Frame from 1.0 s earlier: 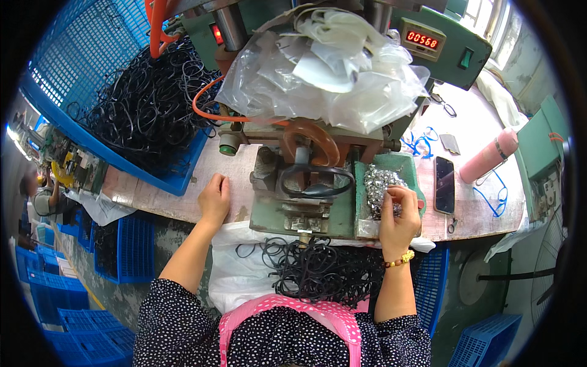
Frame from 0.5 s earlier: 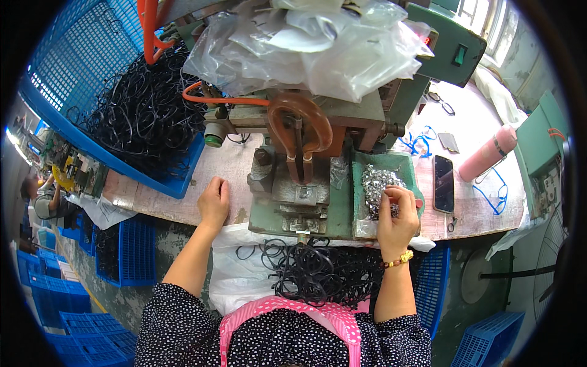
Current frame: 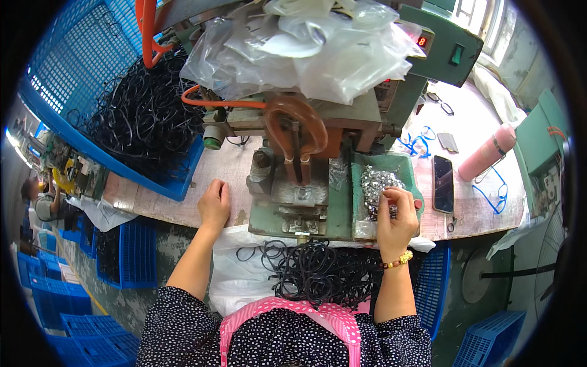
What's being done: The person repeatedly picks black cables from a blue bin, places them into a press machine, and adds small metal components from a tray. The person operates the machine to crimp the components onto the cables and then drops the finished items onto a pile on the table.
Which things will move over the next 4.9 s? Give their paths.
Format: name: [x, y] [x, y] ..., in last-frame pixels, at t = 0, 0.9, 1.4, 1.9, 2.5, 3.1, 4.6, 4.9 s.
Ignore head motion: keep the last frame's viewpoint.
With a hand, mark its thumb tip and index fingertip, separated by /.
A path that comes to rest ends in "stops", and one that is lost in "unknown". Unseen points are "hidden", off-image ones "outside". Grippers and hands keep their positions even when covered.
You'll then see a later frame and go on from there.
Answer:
black looped plastic frame: hidden hidden hidden hidden hidden hidden [202, 180] [207, 151]
small silver metal component: hidden hidden hidden hidden [391, 193] [394, 190] [386, 191] [321, 189]
left hand: [226, 185]/[224, 188] [226, 185]/[224, 188] [226, 185]/[225, 188] [226, 186]/[225, 187] [226, 186]/[225, 188] [242, 161]/[235, 147] [200, 189]/[197, 183] [202, 167]/[204, 150]
right hand: [385, 196]/[387, 194] [384, 197]/[386, 195] [385, 197]/[386, 195] [384, 197]/[386, 195] [390, 198]/[394, 194] [394, 196]/[395, 191] [388, 196]/[387, 189] [320, 195]/[335, 164]

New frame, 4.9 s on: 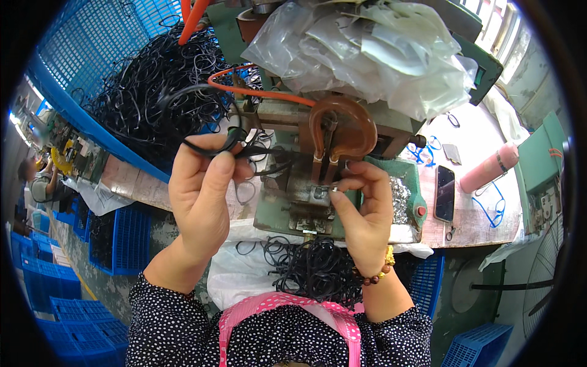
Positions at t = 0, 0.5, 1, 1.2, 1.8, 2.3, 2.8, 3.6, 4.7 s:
black looped plastic frame: [229, 142] [241, 150] [336, 176] [338, 185] [327, 192] [321, 203] [326, 223] [234, 167] [334, 191]
small silver metal component: [335, 189] [319, 187] hidden hidden hidden hidden hidden hidden hidden
left hand: [223, 158]/[225, 141] [234, 164]/[236, 148] [316, 195]/[322, 184] [318, 203]/[321, 191] [316, 210]/[321, 193] [316, 213]/[316, 197] [321, 228]/[324, 206] [231, 183]/[238, 166] [317, 207]/[320, 190]
right hand: [333, 195]/[351, 166] [319, 190]/[343, 157] [340, 199]/[349, 174] [339, 200]/[347, 176] [337, 201]/[345, 178] [337, 202]/[344, 180] [334, 203]/[344, 181] [347, 209]/[355, 186] [385, 200]/[388, 182]

